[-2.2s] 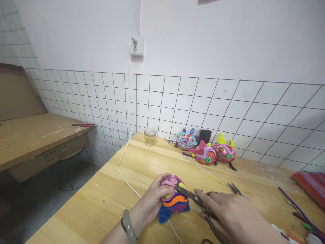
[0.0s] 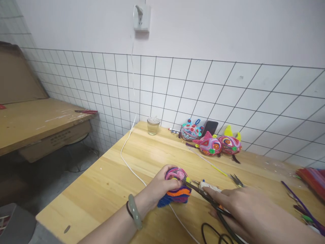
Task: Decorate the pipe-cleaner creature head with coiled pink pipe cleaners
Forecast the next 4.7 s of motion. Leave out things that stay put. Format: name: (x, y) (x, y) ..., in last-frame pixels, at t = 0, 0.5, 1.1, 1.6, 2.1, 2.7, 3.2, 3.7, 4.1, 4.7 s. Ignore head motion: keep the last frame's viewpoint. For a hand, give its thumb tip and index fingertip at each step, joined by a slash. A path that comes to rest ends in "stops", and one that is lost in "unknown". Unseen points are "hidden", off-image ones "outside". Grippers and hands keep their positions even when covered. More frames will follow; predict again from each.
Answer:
multicolored pipe-cleaner creature head with blue ears: (176, 186) (176, 183) (173, 181) (175, 184) (175, 185) (176, 186) (177, 190) (174, 182) (171, 176) (175, 183)
black scissors: (209, 199) (209, 200) (207, 193) (211, 197) (209, 194) (208, 196) (207, 195) (205, 193) (203, 191) (208, 192)
left hand: (182, 186)/(180, 171) (184, 183)/(179, 169) (180, 178)/(175, 167) (182, 182)/(178, 169) (181, 182)/(179, 171) (181, 186)/(181, 172) (184, 189)/(181, 174) (180, 183)/(176, 169) (177, 178)/(169, 160) (182, 177)/(176, 167)
right hand: (222, 205)/(211, 204) (223, 202)/(211, 203) (221, 195)/(207, 193) (221, 199)/(206, 196) (220, 195)/(207, 195) (220, 199)/(205, 197) unknown

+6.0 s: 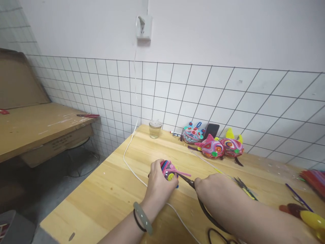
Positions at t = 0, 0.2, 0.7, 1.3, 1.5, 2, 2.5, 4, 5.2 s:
multicolored pipe-cleaner creature head with blue ears: (169, 173) (169, 171) (176, 180) (174, 169) (175, 172) (176, 176) (174, 178) (168, 173) (171, 175)
black scissors: (196, 187) (197, 186) (214, 174) (198, 186) (197, 185) (194, 186) (189, 184) (186, 183) (188, 181)
left hand: (173, 176)/(167, 162) (174, 173)/(167, 161) (182, 172)/(175, 165) (180, 176)/(171, 159) (177, 172)/(172, 160) (180, 173)/(172, 165) (183, 176)/(177, 165) (172, 169)/(165, 160) (176, 172)/(169, 162)
right hand: (211, 196)/(203, 200) (211, 189)/(203, 193) (203, 173)/(200, 170) (184, 184)/(187, 178) (183, 185)/(187, 178) (183, 189)/(185, 180) (179, 190)/(179, 182) (200, 191)/(190, 180) (199, 187)/(193, 186)

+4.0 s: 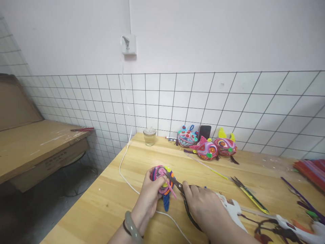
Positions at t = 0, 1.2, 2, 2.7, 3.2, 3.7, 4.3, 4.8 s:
multicolored pipe-cleaner creature head with blue ears: (163, 182) (165, 183) (166, 186) (168, 188) (169, 186) (161, 177) (159, 176) (158, 175)
black scissors: (182, 190) (182, 186) (182, 187) (182, 189) (195, 180) (172, 148) stops
left hand: (167, 176)/(160, 168) (170, 179)/(164, 170) (170, 181)/(166, 173) (173, 184)/(168, 175) (172, 182)/(167, 174) (166, 173)/(158, 165) (163, 171)/(157, 166) (163, 169)/(157, 165)
right hand: (196, 196)/(185, 187) (195, 192)/(189, 192) (197, 195)/(190, 197) (196, 197)/(191, 197) (190, 181)/(188, 178) (179, 162)/(180, 161) (161, 164)/(161, 168) (159, 164)/(159, 168)

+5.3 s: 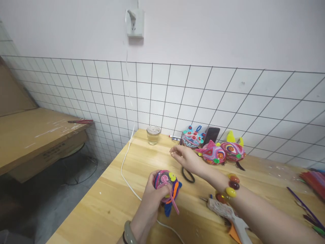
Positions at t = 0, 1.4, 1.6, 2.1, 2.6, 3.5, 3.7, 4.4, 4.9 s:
multicolored pipe-cleaner creature head with blue ears: (167, 186) (169, 186) (169, 185) (171, 187) (171, 189) (176, 190) (178, 193) (182, 202) (183, 204)
left hand: (171, 185)/(164, 173) (171, 180)/(165, 172) (168, 177)/(166, 172) (167, 177)/(166, 175) (168, 180)/(166, 175) (181, 191)/(168, 171) (177, 186)/(170, 172) (179, 190)/(181, 183) (181, 193)/(181, 187)
right hand: (172, 156)/(169, 154) (175, 181)/(172, 169) (175, 190)/(174, 174) (177, 175)/(175, 182) (178, 174)/(178, 181) (179, 177)/(179, 181) (177, 179)/(178, 182) (177, 181)/(180, 188) (175, 182)/(176, 191)

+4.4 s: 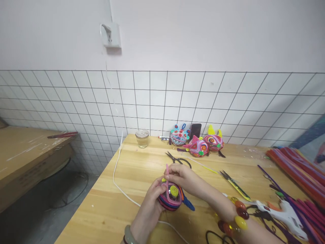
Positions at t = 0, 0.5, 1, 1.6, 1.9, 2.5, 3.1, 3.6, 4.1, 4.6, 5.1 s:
multicolored pipe-cleaner creature head with blue ears: (172, 195) (173, 197) (173, 195) (171, 195) (171, 192) (162, 184) (160, 184) (160, 183) (161, 183) (160, 182) (165, 184)
left hand: (168, 185)/(169, 178) (170, 187)/(170, 182) (170, 187)/(168, 178) (171, 185)/(167, 178) (168, 184)/(167, 179) (157, 178)/(156, 173) (158, 179)/(155, 173) (158, 177)/(154, 173) (157, 177)/(155, 174) (158, 176)/(157, 175) (158, 178)/(158, 173)
right hand: (166, 177)/(168, 183) (164, 179)/(165, 186) (170, 185)/(166, 182) (169, 187)/(166, 181) (171, 173)/(167, 174) (185, 184)/(177, 182) (171, 186)/(165, 185) (172, 202)/(161, 190) (173, 215)/(164, 199) (175, 230)/(170, 217) (183, 212)/(169, 201)

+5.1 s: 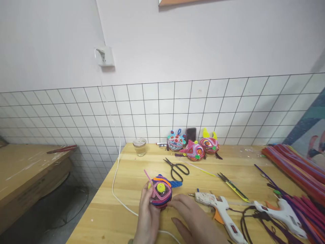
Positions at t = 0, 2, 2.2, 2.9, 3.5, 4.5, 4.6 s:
multicolored pipe-cleaner creature head with blue ears: (161, 191) (156, 191) (161, 196) (156, 192) (153, 192) (152, 192) (149, 190)
left hand: (154, 186)/(154, 181) (149, 182)/(149, 181) (155, 186)/(155, 185) (156, 186)/(151, 183) (156, 186)/(150, 183) (157, 186)/(150, 183) (151, 184)/(146, 182)

